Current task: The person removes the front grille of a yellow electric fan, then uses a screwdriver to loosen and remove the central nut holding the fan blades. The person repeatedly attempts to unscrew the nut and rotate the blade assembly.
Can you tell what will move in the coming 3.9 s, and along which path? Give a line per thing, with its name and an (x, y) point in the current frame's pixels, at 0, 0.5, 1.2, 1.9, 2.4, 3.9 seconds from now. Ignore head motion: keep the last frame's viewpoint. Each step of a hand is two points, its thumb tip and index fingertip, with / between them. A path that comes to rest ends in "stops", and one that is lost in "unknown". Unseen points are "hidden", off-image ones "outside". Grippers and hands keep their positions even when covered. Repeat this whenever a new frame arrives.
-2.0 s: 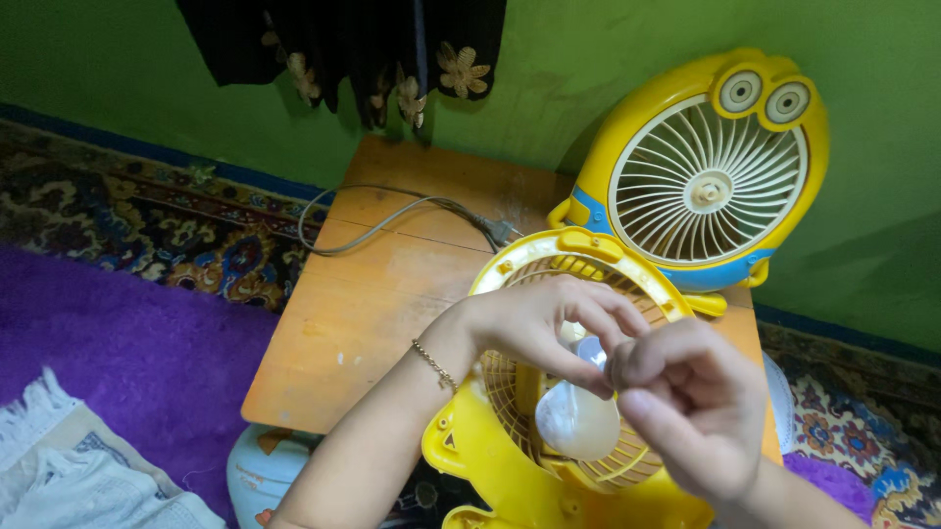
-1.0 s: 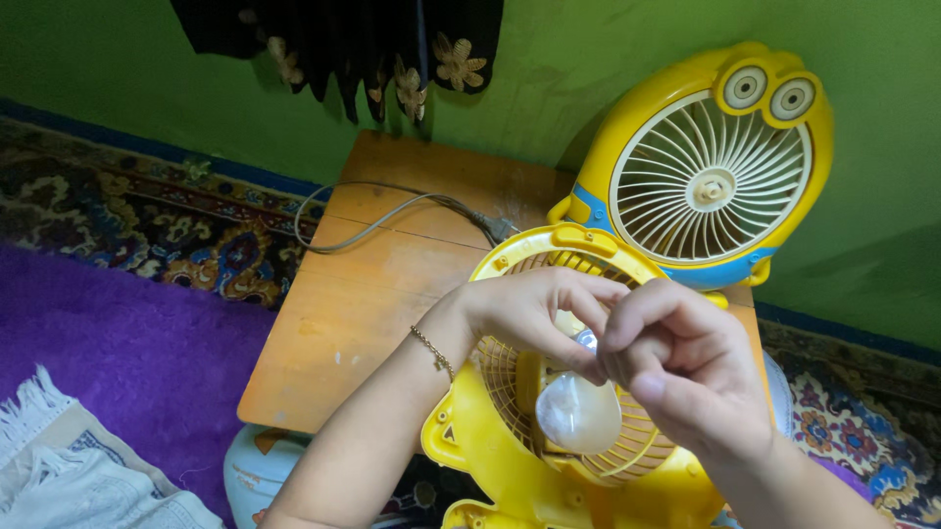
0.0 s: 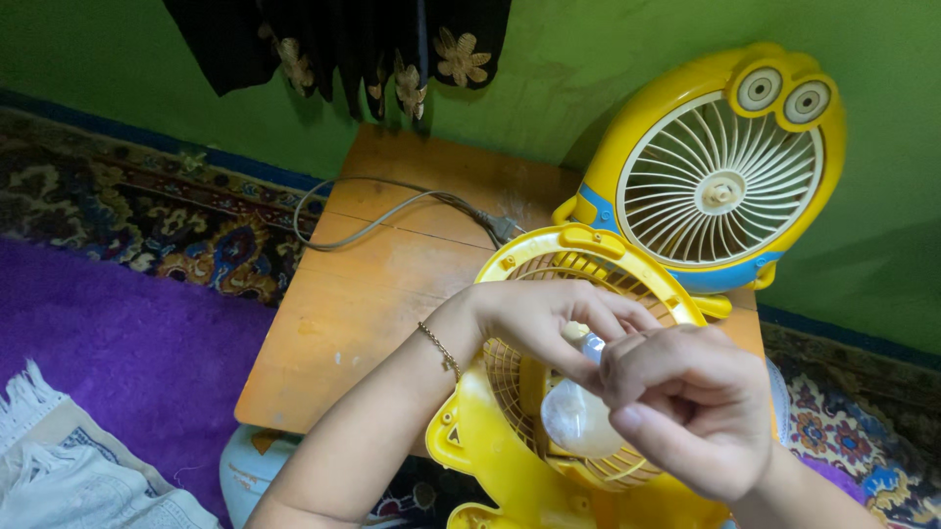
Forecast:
yellow and black screwdriver: hidden (658, 336) (617, 337) (618, 335) (630, 343) (635, 353)
left hand: (597, 392)/(618, 385) (611, 365)/(645, 359) (609, 358)/(637, 353) (618, 366)/(648, 356) (618, 364)/(645, 353) (628, 366)/(653, 370)
right hand: (628, 413)/(628, 405) (628, 328)/(693, 350) (627, 358)/(642, 319) (639, 356)/(664, 331) (652, 362)/(669, 329) (700, 390)/(650, 340)

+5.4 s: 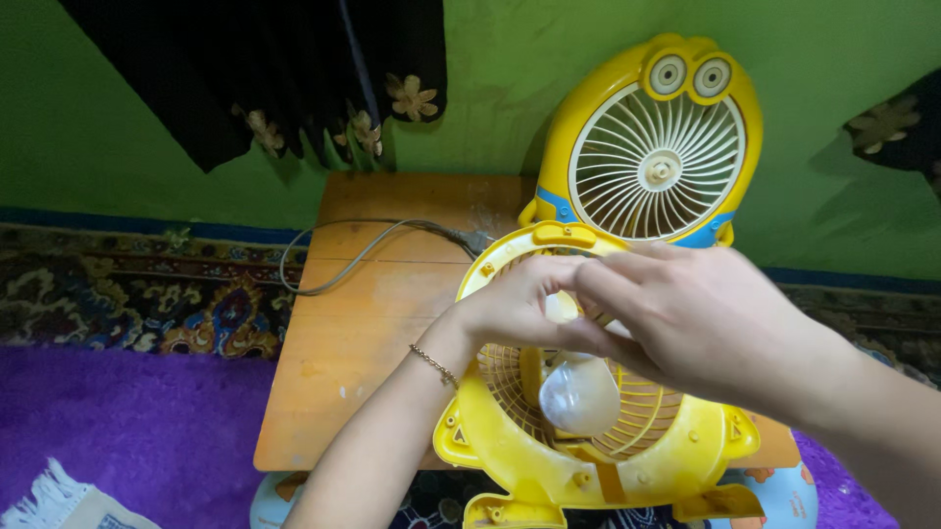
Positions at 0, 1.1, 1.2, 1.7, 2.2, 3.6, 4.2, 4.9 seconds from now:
yellow and black screwdriver: hidden hidden hidden hidden hidden hidden (604, 305) (826, 349)
left hand: (596, 349)/(612, 315) (594, 352)/(611, 327) (593, 354)/(609, 324) (585, 347)/(603, 330) (592, 343)/(611, 314) (595, 349)/(607, 311) (604, 349)/(593, 317) (583, 339)/(601, 321)
right hand: (593, 340)/(590, 305) (601, 340)/(607, 308) (602, 341)/(603, 311) (611, 360)/(590, 356) (622, 345)/(599, 321) (604, 335)/(602, 316) (598, 329)/(593, 303) (880, 350)/(905, 318)

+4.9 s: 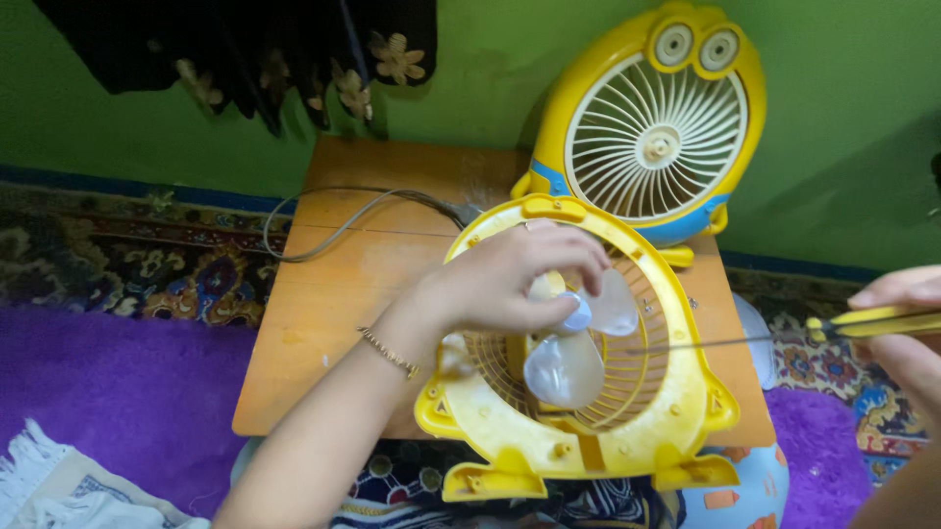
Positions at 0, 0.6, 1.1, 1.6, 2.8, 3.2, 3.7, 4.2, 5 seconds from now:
yellow fan body with blades: (570, 338) (576, 351) (557, 350) (540, 324) (495, 208) (502, 199) (489, 192) (475, 195) (477, 185)
yellow and black screwdriver: (816, 331) (679, 405) (680, 401) (692, 376) (577, 314) (566, 297) (627, 309) (608, 321) (639, 312)
left hand: (569, 312)/(589, 295) (563, 414)/(561, 393) (446, 305)/(456, 272) (386, 284)/(403, 260) (368, 186)/(366, 148) (390, 189)/(389, 121) (371, 178)/(374, 112) (348, 200)/(343, 135) (351, 191)/(337, 120)
right hand: (870, 333)/(898, 300) (721, 416)/(736, 375) (721, 411)/(735, 375) (749, 380)/(771, 353) (599, 334)/(626, 319) (573, 311)/(589, 292) (640, 317)/(660, 305) (625, 335)/(645, 323) (666, 337)/(688, 319)

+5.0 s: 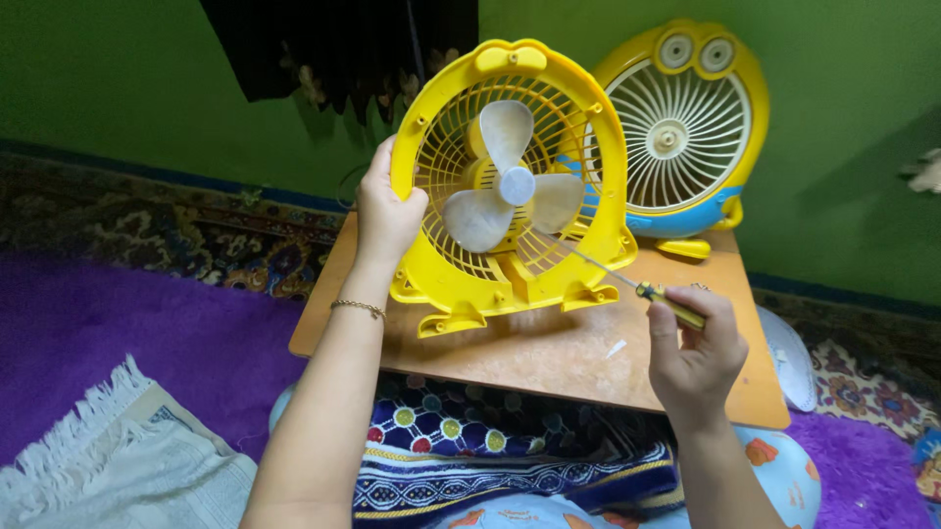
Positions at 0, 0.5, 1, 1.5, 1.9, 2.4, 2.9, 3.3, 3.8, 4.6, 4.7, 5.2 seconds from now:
yellow fan body with blades: (509, 188) (505, 182) (507, 184) (506, 190) (514, 192) (513, 190) (516, 188) (517, 188) (541, 203) stops
yellow and black screwdriver: (635, 287) (632, 307) (605, 274) (599, 281) (589, 278) (565, 261) (557, 252) (560, 247) (634, 271) (621, 228) (625, 237) (618, 267)
left hand: (415, 189)/(410, 136) (412, 181)/(404, 132) (408, 185)/(407, 135) (410, 192)/(409, 141) (416, 191)/(414, 140) (419, 185)/(417, 135) (420, 178)/(420, 129) (420, 182)/(417, 132) (451, 195)/(454, 142) (453, 179)/(457, 122) stops
right hand: (657, 307)/(676, 293) (651, 326)/(666, 312) (622, 291)/(638, 277) (613, 297)/(630, 282) (600, 292)/(617, 279) (561, 270)/(575, 261) (588, 281)/(573, 265) (582, 273)/(582, 253) (634, 272)/(651, 253) (636, 246)/(654, 236) (643, 251)/(661, 241) (627, 279)/(645, 269)

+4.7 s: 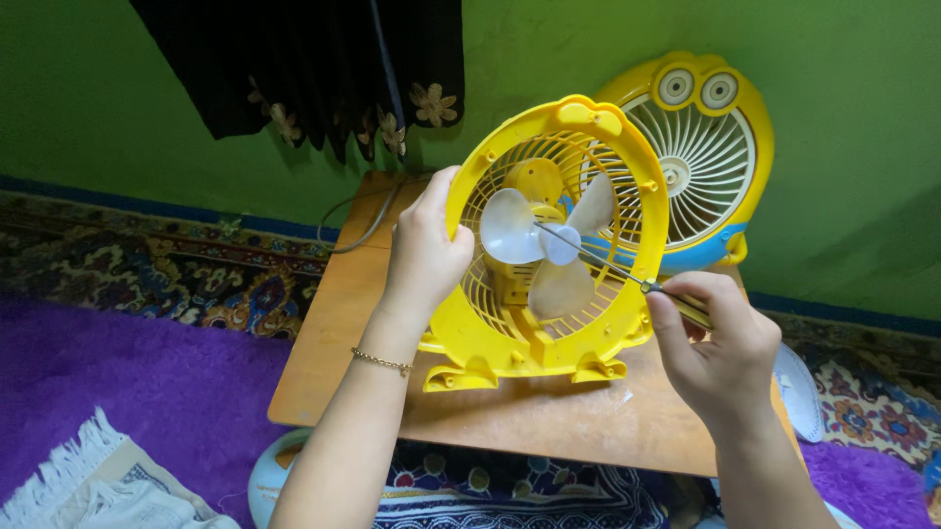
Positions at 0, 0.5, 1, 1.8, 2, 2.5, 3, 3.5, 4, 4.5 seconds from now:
yellow and black screwdriver: (638, 282) (631, 313) (613, 293) (605, 258) (601, 254) (600, 245) (598, 249) (597, 252) (602, 221) (617, 238)
right hand: (657, 297)/(676, 288) (641, 326)/(660, 317) (615, 303)/(627, 296) (614, 276)/(656, 278) (605, 265)/(658, 279) (618, 253)/(629, 243) (618, 261)/(632, 236) (615, 264)/(648, 261) (609, 233)/(638, 213) (622, 253)/(652, 244)

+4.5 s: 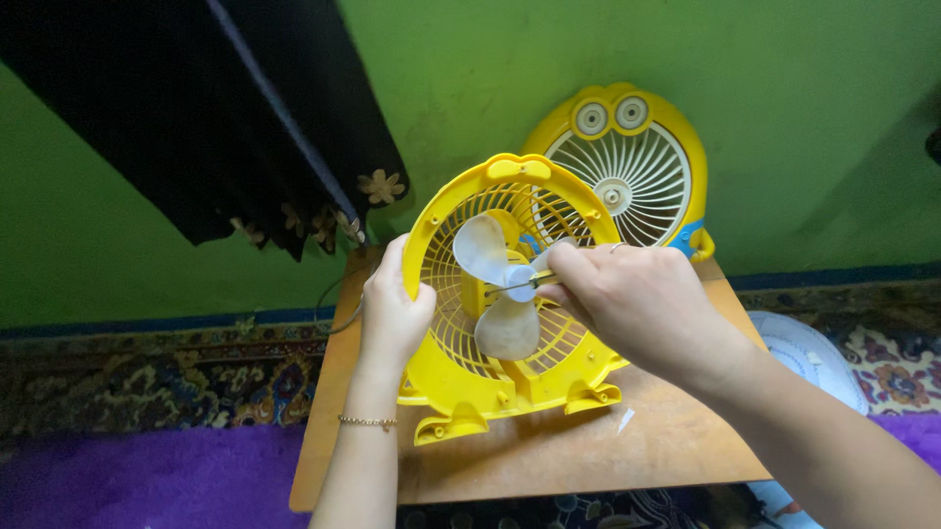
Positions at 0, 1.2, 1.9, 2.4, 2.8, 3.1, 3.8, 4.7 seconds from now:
yellow and black screwdriver: (535, 279) (559, 276) (564, 280) (550, 292) (558, 285) (562, 280) (563, 285) (539, 290)
right hand: (542, 292)/(567, 276) (568, 275)/(598, 264) (561, 290)/(604, 283) (571, 303)/(590, 294) (569, 290)/(584, 278) (601, 297)/(593, 281) (569, 300)/(610, 302) (602, 316)/(579, 299)

